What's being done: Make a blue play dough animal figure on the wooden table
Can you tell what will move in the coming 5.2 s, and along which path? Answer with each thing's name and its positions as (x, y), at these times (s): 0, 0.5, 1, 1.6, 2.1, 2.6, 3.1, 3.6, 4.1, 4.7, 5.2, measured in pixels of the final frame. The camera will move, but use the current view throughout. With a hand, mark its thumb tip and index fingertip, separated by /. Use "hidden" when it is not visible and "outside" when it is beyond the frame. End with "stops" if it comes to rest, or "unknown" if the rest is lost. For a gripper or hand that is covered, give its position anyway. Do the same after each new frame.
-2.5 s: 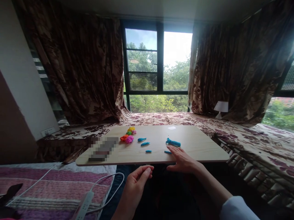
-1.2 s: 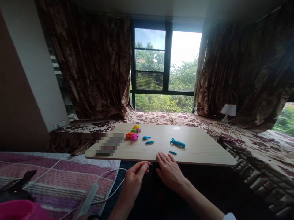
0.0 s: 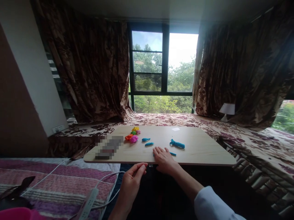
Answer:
short blue play dough roll: (157, 153) (157, 153) (159, 153) hidden hidden (162, 146) (168, 154) (165, 156) (167, 162) hidden hidden
thin blue play dough roll: (173, 154) (173, 154) (172, 153) (172, 154) (171, 154) (169, 150) (165, 156) (169, 153) hidden hidden hidden
left hand: (146, 166)/(147, 163) (155, 153)/(156, 151) (157, 155)/(160, 153) (164, 164)/(162, 151) (159, 151)/(159, 147) (161, 149)/(161, 149) (163, 156)/(163, 152) (161, 158)/(162, 157) (160, 162)/(164, 159) (164, 161)/(166, 158) (163, 162)/(166, 160)
right hand: (158, 169)/(153, 149) (177, 153)/(173, 151) (179, 153)/(173, 149) (169, 163)/(169, 151) (175, 151)/(172, 148) (170, 150)/(170, 152) (167, 154)/(164, 156) (172, 150)/(170, 149) (165, 162)/(162, 160) (171, 165)/(161, 158) (172, 164)/(160, 159)

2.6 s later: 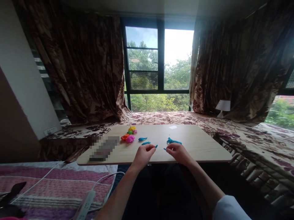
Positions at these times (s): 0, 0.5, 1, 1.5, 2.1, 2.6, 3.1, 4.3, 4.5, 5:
short blue play dough roll: (156, 147) (157, 155) (156, 158) (157, 164) (157, 167) (157, 168) (156, 169) (160, 165) (160, 165) (159, 167)
thin blue play dough roll: (165, 149) (160, 155) (166, 153) hidden hidden hidden hidden hidden hidden hidden
left hand: (156, 149)/(157, 148) (158, 156)/(159, 152) (156, 158)/(157, 157) (155, 162)/(159, 159) (158, 162)/(161, 158) (158, 163)/(161, 160) (157, 164)/(160, 158) (159, 166)/(163, 164) (159, 165)/(163, 161) (159, 165)/(162, 161)
right hand: (167, 149)/(166, 151) (163, 153)/(160, 155) (168, 149)/(167, 148) (160, 162)/(156, 160) (165, 165)/(155, 159) (167, 164)/(155, 160) (167, 165)/(155, 161) (166, 164)/(159, 157) (166, 165)/(157, 159) (166, 166)/(156, 161)

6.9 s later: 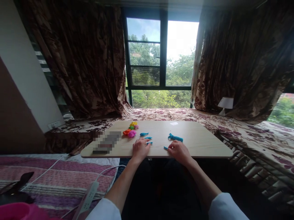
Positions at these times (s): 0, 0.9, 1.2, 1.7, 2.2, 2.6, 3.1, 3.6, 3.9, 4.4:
thin blue play dough roll: (166, 148) (161, 161) (160, 162) (159, 166) (160, 165) (162, 161) (158, 160) (161, 160) stops
left hand: (149, 144)/(151, 141) (160, 157)/(164, 155) (159, 157)/(164, 156) (160, 159)/(165, 157) (160, 159)/(166, 164) (160, 160)/(165, 160) (158, 158)/(162, 155) (159, 159)/(165, 163) (159, 161)/(164, 165) (159, 161)/(166, 171)
right hand: (169, 148)/(168, 151) (170, 156)/(159, 149) (168, 158)/(159, 153) (167, 162)/(158, 163) (166, 160)/(159, 158) (167, 161)/(157, 156) (165, 165)/(155, 155) (165, 158)/(159, 156) (165, 158)/(161, 158) (166, 157)/(160, 162)

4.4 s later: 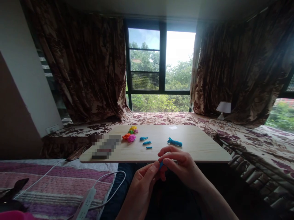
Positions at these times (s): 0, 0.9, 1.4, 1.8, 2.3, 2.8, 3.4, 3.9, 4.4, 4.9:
thin blue play dough roll: (161, 165) (161, 162) (158, 165) (161, 171) (159, 170) (161, 169) (160, 164) (160, 162) (163, 165) (162, 166)
left hand: (159, 164)/(166, 173) (157, 162)/(164, 167) (158, 163)/(161, 162) (161, 165)/(164, 161) (159, 163)/(162, 162) (161, 165)/(163, 164) (160, 164)/(162, 160) (158, 162)/(161, 160) (161, 164)/(165, 163) (164, 171)/(163, 161)
right hand: (166, 160)/(160, 165) (167, 163)/(163, 160) (166, 167)/(160, 159) (165, 169)/(158, 163) (166, 171)/(156, 163) (167, 166)/(160, 160) (168, 166)/(157, 162) (170, 165)/(156, 159) (167, 166)/(161, 161) (168, 168)/(163, 163)

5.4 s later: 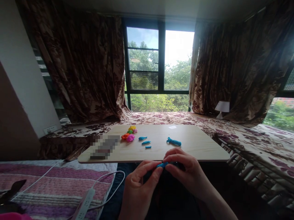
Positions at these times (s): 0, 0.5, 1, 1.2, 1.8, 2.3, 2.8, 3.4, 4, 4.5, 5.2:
short blue play dough roll: (148, 148) (148, 148) (148, 148) (148, 148) (148, 148) (148, 148) (148, 148) (163, 147) stops
thin blue play dough roll: (162, 166) (171, 152) hidden hidden hidden (168, 152) (167, 149) (166, 150) (172, 153) hidden hidden
left hand: (162, 170)/(161, 159) (153, 166)/(155, 162) (152, 171)/(155, 166) (154, 171)/(158, 167) (156, 171)/(159, 167) (154, 171)/(157, 168) (144, 147)/(146, 144) (162, 151)/(164, 150) (150, 169)/(151, 164) (149, 175)/(152, 168) (151, 176)/(154, 171)
right hand: (168, 166)/(165, 162) (174, 152)/(171, 152) (166, 164)/(165, 152) (165, 164)/(166, 151) (164, 164)/(165, 149) (170, 147)/(166, 144) (170, 148)/(168, 149) (168, 151)/(164, 149) (178, 155)/(172, 151) (169, 166)/(168, 151) (171, 165)/(168, 149)

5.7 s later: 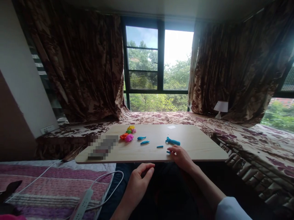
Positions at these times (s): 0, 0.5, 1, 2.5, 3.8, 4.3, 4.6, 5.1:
thin blue play dough roll: (169, 152) (156, 159) (158, 165) (156, 165) (150, 163) (148, 163) (148, 163) (153, 169)
blue play dough animal body: (173, 142) (173, 142) (171, 141) (156, 160) (159, 165) (158, 166) (157, 166) (159, 164)
left hand: (154, 170)/(156, 165) (158, 162)/(158, 160) (158, 165)/(158, 163) (154, 166)/(156, 164) (155, 169)/(156, 165) (156, 169)/(156, 165) (155, 167)/(157, 165) (152, 167)/(156, 167)
right hand: (171, 153)/(166, 151) (160, 161)/(158, 162) (171, 143)/(169, 140) (162, 160)/(159, 156) (163, 162)/(159, 160) (163, 163)/(158, 162) (162, 164)/(157, 163) (163, 161)/(159, 158)

